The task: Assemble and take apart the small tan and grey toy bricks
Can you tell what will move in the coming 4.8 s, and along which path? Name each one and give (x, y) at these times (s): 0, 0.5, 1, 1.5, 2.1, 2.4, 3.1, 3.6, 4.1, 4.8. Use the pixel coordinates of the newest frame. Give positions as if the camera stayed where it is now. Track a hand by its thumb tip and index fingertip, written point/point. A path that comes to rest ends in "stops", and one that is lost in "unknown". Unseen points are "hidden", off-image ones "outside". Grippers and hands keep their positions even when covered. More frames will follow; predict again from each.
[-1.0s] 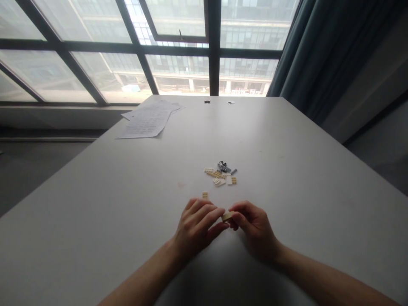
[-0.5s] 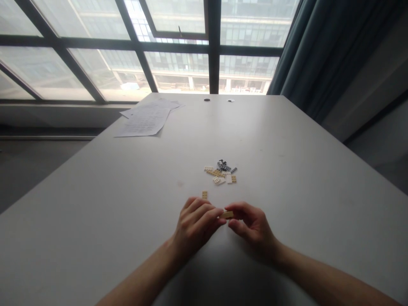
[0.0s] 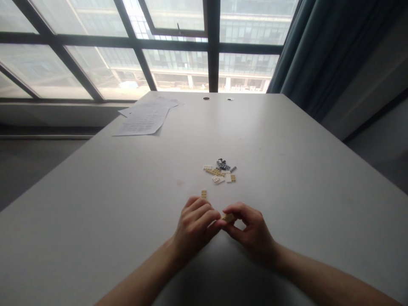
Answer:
tan 2x4 toy brick: (228, 218) (227, 220) (220, 216) (226, 210) (212, 197) (211, 198) (243, 193) (240, 195) stops
left hand: (224, 222)/(219, 223) (222, 220)/(220, 220) (220, 217)/(221, 212) (205, 204)/(201, 184) (204, 208)/(205, 191) (205, 207)/(205, 191) (203, 205)/(205, 190) (204, 205)/(205, 187) (204, 174)/(210, 169) (211, 171)/(211, 171)
right hand: (224, 226)/(225, 215) (223, 227)/(229, 222) (226, 229)/(221, 220) (226, 219)/(226, 206) (214, 202)/(211, 191) (214, 205)/(211, 193) (245, 199)/(241, 190) (242, 201)/(240, 189) (241, 198)/(239, 189) (242, 196)/(239, 188)

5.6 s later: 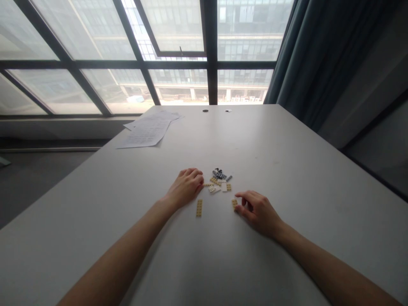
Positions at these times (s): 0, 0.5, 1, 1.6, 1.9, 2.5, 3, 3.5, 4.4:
thin tan toy strip: (208, 185) (213, 186) (224, 209) (226, 214) stops
left hand: (203, 184)/(203, 185) (207, 186)/(206, 187) (215, 208)/(216, 208) (218, 216)/(220, 213) (219, 217)/(221, 215) (219, 218)/(221, 216) (220, 220)/(221, 217) (220, 219)/(222, 217) (217, 217)/(221, 217)
right hand: (237, 206)/(235, 199) (238, 205)/(236, 198) (231, 213)/(234, 218) (233, 214)/(236, 220) (234, 215)/(236, 221) (234, 216)/(235, 220) (234, 216)/(235, 222) (234, 216)/(234, 220) (235, 215)/(232, 215)

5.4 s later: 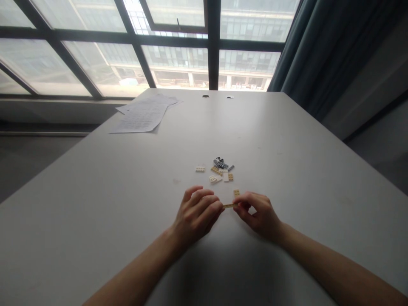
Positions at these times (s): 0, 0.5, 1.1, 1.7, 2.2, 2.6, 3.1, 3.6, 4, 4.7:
thin tan toy strip: (229, 206) (230, 206) (227, 207) (226, 214) hidden hidden hidden (204, 202) stops
left hand: (220, 209)/(222, 209) (221, 209)/(223, 207) (218, 206)/(223, 200) (220, 208)/(227, 202) (193, 184)/(201, 181) (198, 204)/(202, 189) (197, 206)/(201, 192) (200, 208)/(202, 191) (203, 208)/(208, 192) (202, 207)/(203, 190)
right hand: (236, 208)/(235, 207) (237, 205)/(237, 208) (232, 215)/(236, 217) (225, 225)/(234, 225) (230, 220)/(222, 215) (225, 221)/(223, 217) (210, 209)/(206, 203) (211, 208)/(207, 196) (236, 202)/(232, 196) (213, 220)/(204, 206)

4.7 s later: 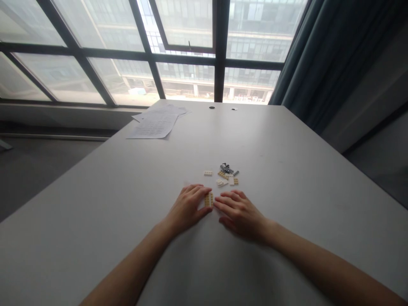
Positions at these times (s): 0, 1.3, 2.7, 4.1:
white 2x4 toy plate: (208, 173) (208, 173) (209, 173) (220, 205)
left hand: (210, 206)/(212, 192) (209, 208)/(212, 197) (206, 173)/(207, 172) (219, 212)/(218, 201)
right hand: (221, 218)/(213, 205) (244, 203)/(240, 191) stops

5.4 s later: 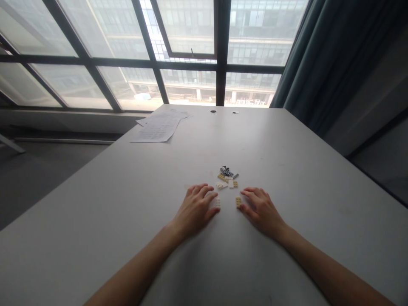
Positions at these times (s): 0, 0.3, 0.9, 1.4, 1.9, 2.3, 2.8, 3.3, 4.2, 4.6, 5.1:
tan 2x3 toy plate: (235, 184) (235, 184) (235, 184) (224, 205) (229, 201) (231, 201) (231, 202) (231, 201) (232, 201) (231, 204) (230, 206)
thin tan toy strip: (222, 178) (222, 178) (222, 178) (222, 178) (222, 178) (222, 178) (220, 178) (217, 178) (213, 177) stops
left hand: (217, 207)/(217, 197) (206, 203)/(207, 192) (213, 221)/(220, 205) (214, 222)/(220, 209) (212, 218)/(215, 207) (217, 179)/(215, 175) (217, 174)/(215, 174) (226, 176)/(219, 174) (224, 208)/(227, 204) (224, 208)/(226, 205) (228, 207)/(227, 204)
right hand: (242, 204)/(240, 193) (244, 193)/(240, 184) (238, 187)/(236, 184) (226, 208)/(224, 202) (232, 204)/(230, 200) (232, 203)/(231, 199) (232, 204)/(231, 199) (232, 203)/(231, 198) (233, 203)/(231, 197) (233, 207)/(230, 202) (232, 209)/(229, 205)

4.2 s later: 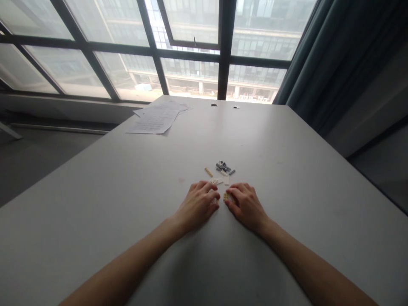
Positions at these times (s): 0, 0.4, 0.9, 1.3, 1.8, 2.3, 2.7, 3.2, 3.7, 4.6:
tan 2x4 toy brick: hidden hidden hidden hidden (234, 199) (235, 198) (235, 195) (218, 229) (216, 229) (223, 231)
white 2x4 toy plate: hidden hidden hidden hidden (209, 202) (202, 220) (197, 233) hidden hidden (217, 233)
left hand: (218, 204)/(220, 201) (217, 204)/(219, 201) (222, 204)/(221, 201) (218, 204)/(218, 191) (209, 207)/(211, 197) (203, 223)/(205, 214) (198, 236)/(201, 227) (198, 237)/(203, 236) (196, 229)/(204, 230) (217, 236)/(218, 234)
right hand: (227, 200)/(225, 194) (227, 204)/(224, 199) (225, 205)/(223, 201) (227, 203)/(224, 196) (240, 209)/(228, 190) (237, 203)/(233, 194) (236, 201)/(233, 192) (219, 237)/(214, 228) (220, 236)/(214, 225) (222, 230)/(223, 232)

